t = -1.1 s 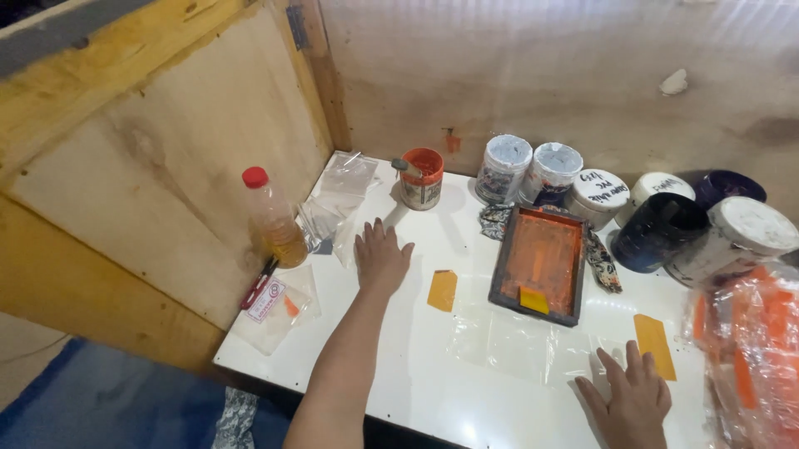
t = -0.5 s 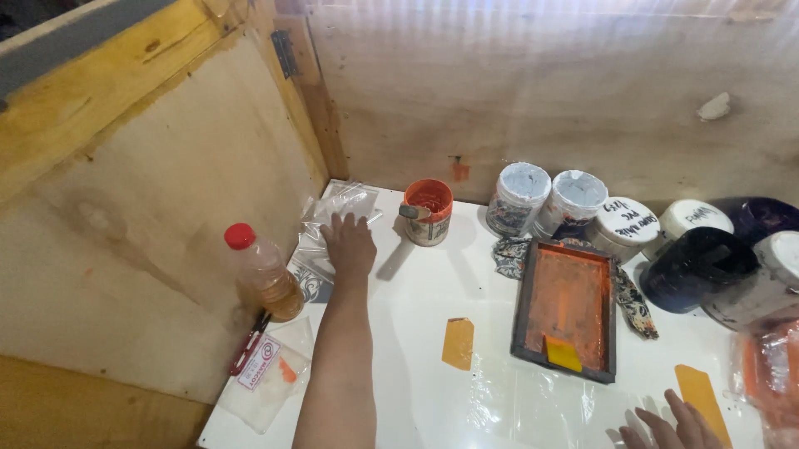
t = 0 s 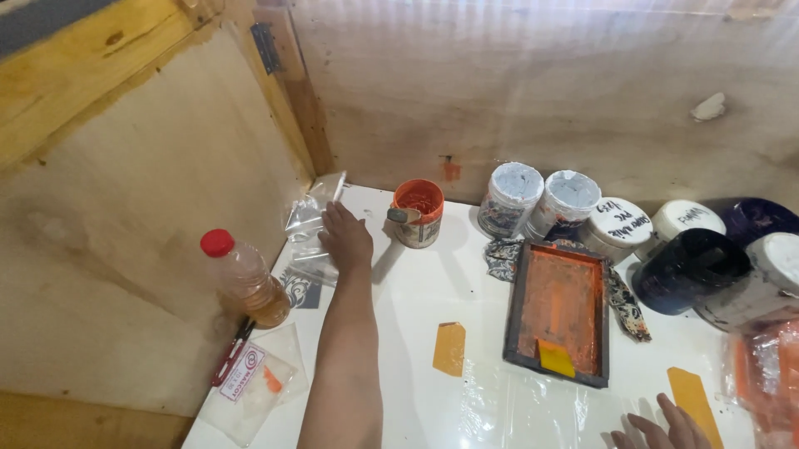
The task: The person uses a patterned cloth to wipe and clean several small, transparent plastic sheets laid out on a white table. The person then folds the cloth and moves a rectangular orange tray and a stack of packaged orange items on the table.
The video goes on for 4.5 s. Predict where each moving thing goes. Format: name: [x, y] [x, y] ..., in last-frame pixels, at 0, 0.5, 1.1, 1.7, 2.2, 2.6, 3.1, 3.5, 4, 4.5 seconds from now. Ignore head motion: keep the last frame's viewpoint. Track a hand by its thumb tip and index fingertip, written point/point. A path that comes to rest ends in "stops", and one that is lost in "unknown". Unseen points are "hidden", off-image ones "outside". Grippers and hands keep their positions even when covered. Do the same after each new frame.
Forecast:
stack of small clear plastic bags with purple label: [317, 210] [335, 205] [350, 249] stops
left hand: [359, 220]/[334, 203] [306, 215]/[305, 208] [409, 298]/[380, 276] [472, 360]/[440, 324] [529, 433]/[507, 392] [529, 429]/[510, 391] [522, 423]/[510, 388] [516, 424]/[507, 392] [504, 413]/[504, 389] [498, 403]/[498, 382]
right hand: [616, 430]/[632, 414] [617, 430]/[633, 417] [621, 436]/[632, 421] [625, 444]/[629, 436] outside/[627, 432] outside/[624, 433] outside/[635, 430] outside/[627, 438] [636, 446]/[644, 438] [644, 439]/[649, 424]

